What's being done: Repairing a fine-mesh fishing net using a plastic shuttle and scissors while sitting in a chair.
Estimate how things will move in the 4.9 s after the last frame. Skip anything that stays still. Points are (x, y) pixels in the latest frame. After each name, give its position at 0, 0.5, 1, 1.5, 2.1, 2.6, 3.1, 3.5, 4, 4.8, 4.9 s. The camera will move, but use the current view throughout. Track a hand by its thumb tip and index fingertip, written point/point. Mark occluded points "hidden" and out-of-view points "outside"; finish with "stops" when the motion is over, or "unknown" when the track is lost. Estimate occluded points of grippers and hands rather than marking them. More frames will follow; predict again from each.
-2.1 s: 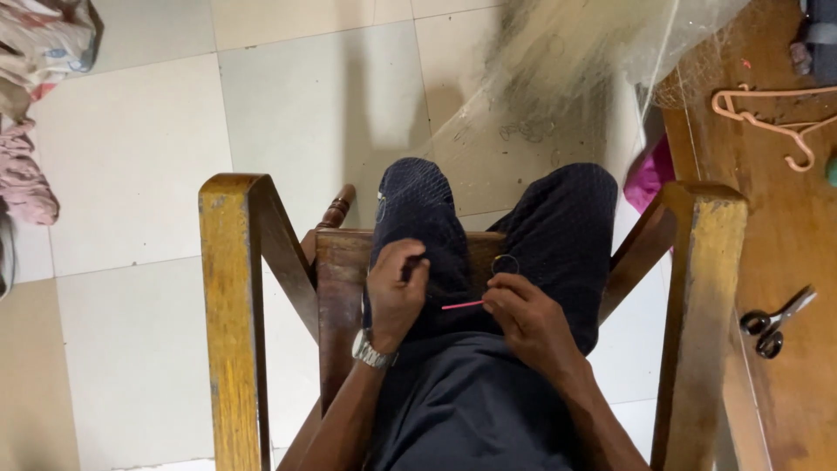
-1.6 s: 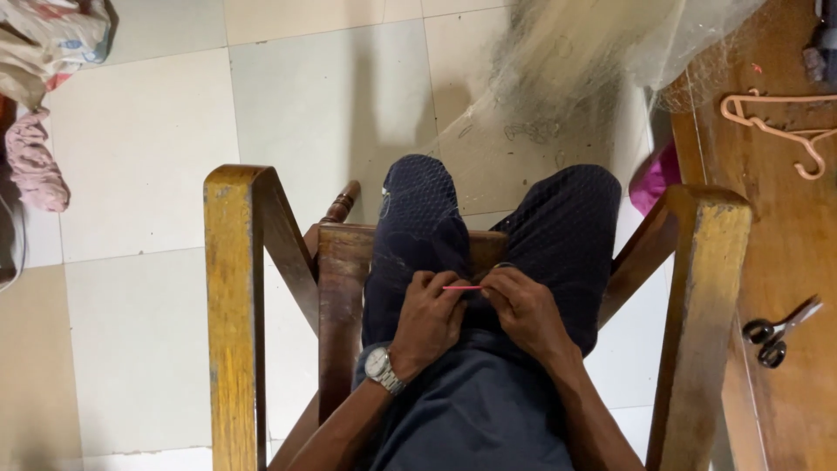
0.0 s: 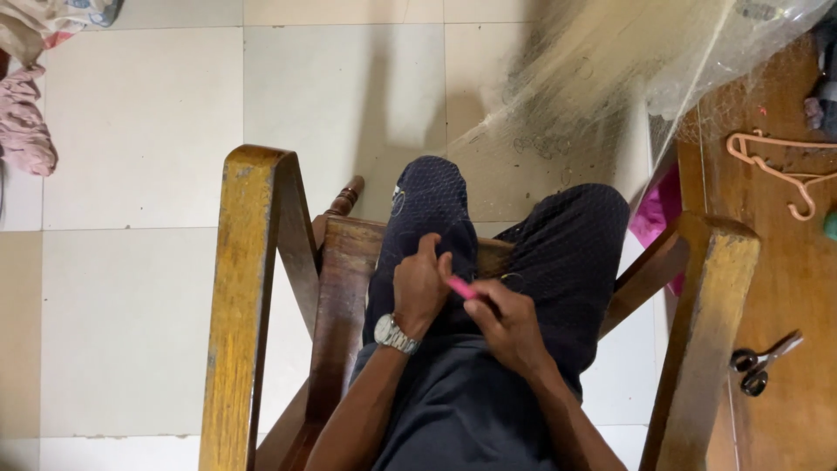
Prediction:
pink plastic netting shuttle: (467, 292) (474, 217) (474, 211) (474, 219) (481, 230) (485, 239) (491, 252) (479, 220) (474, 220) stops
fine-mesh fishing net: (562, 105) (554, 106) (545, 101) (549, 105) (547, 108) (556, 110) (574, 110) (572, 105) (557, 109) stops
left hand: (447, 255)/(438, 241) (457, 289)/(462, 285) (460, 286)/(464, 282) (458, 285)/(462, 280) (446, 269)/(451, 262) (449, 254)/(453, 249) (458, 239)/(477, 226) (436, 210)/(449, 198) (427, 208)/(440, 214) (423, 211)/(438, 198) (422, 211)/(437, 199)
right hand: (466, 298)/(463, 292) (454, 234)/(452, 231) (452, 225)/(450, 229) (452, 234)/(449, 234) (453, 241)/(452, 243) (456, 247)/(455, 247) (460, 259)/(460, 261) (450, 230)/(449, 235) (444, 230)/(443, 231) stops

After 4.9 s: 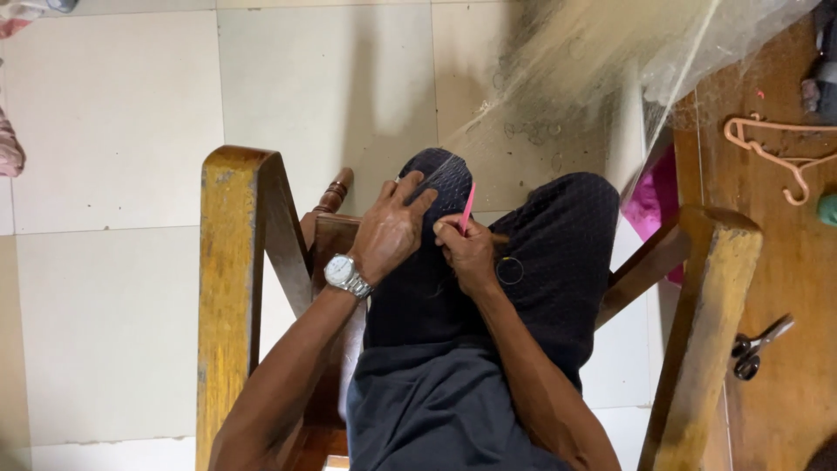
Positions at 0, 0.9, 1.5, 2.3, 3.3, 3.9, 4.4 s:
pink plastic netting shuttle: (467, 215) (465, 211) (465, 211) (466, 212) (456, 227) (424, 295) (473, 281)
right hand: (437, 226)/(436, 225) (436, 224)/(434, 222) (435, 225)/(434, 224) (435, 225)/(435, 224) (431, 233)/(426, 231) (418, 278)/(408, 271) (448, 263)/(437, 255)

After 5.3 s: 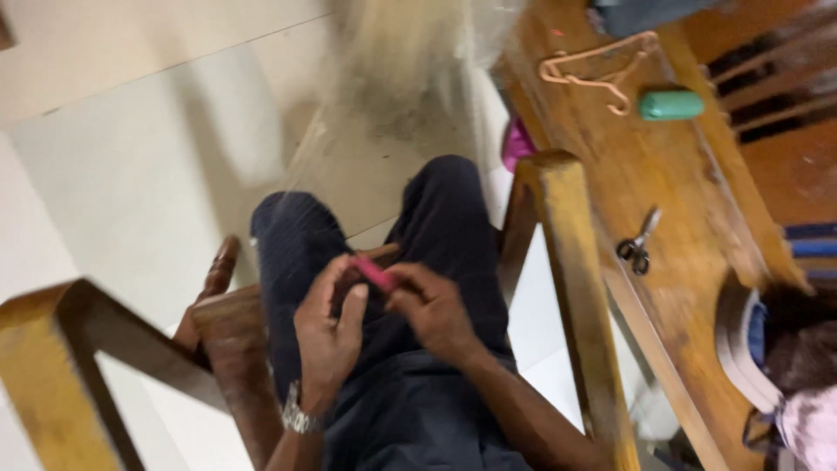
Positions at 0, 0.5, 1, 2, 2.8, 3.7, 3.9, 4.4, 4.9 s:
pink plastic netting shuttle: (377, 275) (400, 275) (435, 219) (436, 224) (414, 253) (407, 254) (414, 251) (409, 259) (406, 255)
left hand: (355, 288)/(349, 259) (409, 258)/(430, 250) (425, 244)/(418, 215) (392, 235)/(380, 207) (398, 249)/(384, 273) (401, 257)/(388, 278) stops
right hand: (393, 293)/(385, 276) (421, 306)/(412, 281) (463, 228)/(452, 221) (454, 244)/(452, 240) (435, 276)/(418, 262) (416, 266)/(428, 282) (416, 261)/(430, 280) (416, 270)/(429, 282) (415, 272)/(411, 277)

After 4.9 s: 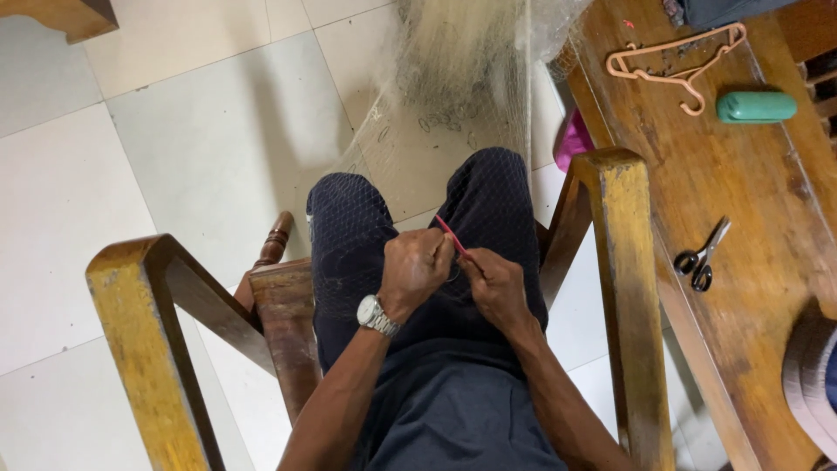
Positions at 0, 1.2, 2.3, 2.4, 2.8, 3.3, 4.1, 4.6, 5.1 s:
pink plastic netting shuttle: (454, 239) (635, 206) (512, 273) (516, 260) (500, 256) (511, 249) (536, 250) (528, 204) (540, 233)
left hand: (450, 237)/(437, 257) (453, 262)/(442, 280) (406, 201)/(395, 238) (407, 203)/(394, 239) (403, 203)/(392, 241) (403, 204)/(393, 241) (401, 219)/(388, 253) (447, 274)/(442, 281) (446, 273)/(440, 272)
right hand: (461, 257)/(457, 262) (590, 209)/(610, 181) (515, 292)/(503, 271) (515, 283)/(506, 274) (511, 274)/(509, 254) (517, 267)/(505, 262) (526, 257)/(529, 278) (537, 227)/(536, 209) (546, 249)/(544, 237)

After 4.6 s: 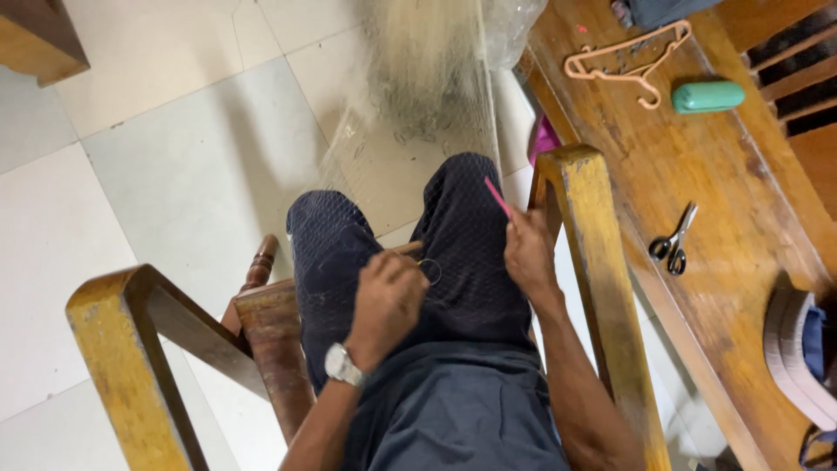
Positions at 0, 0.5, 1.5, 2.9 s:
pink plastic netting shuttle: (501, 201) (516, 229) (512, 245) hidden
fine-mesh fishing net: (418, 115) (427, 115) (437, 107) hidden
black-handled scissors: (675, 239) (675, 239) (675, 239) (665, 224)
left hand: (427, 274)/(422, 282) (426, 274)/(420, 274) (445, 264)/(441, 263) unknown
right hand: (512, 222)/(510, 205) (524, 243)/(520, 232) (525, 260)/(522, 252) (652, 233)/(654, 236)

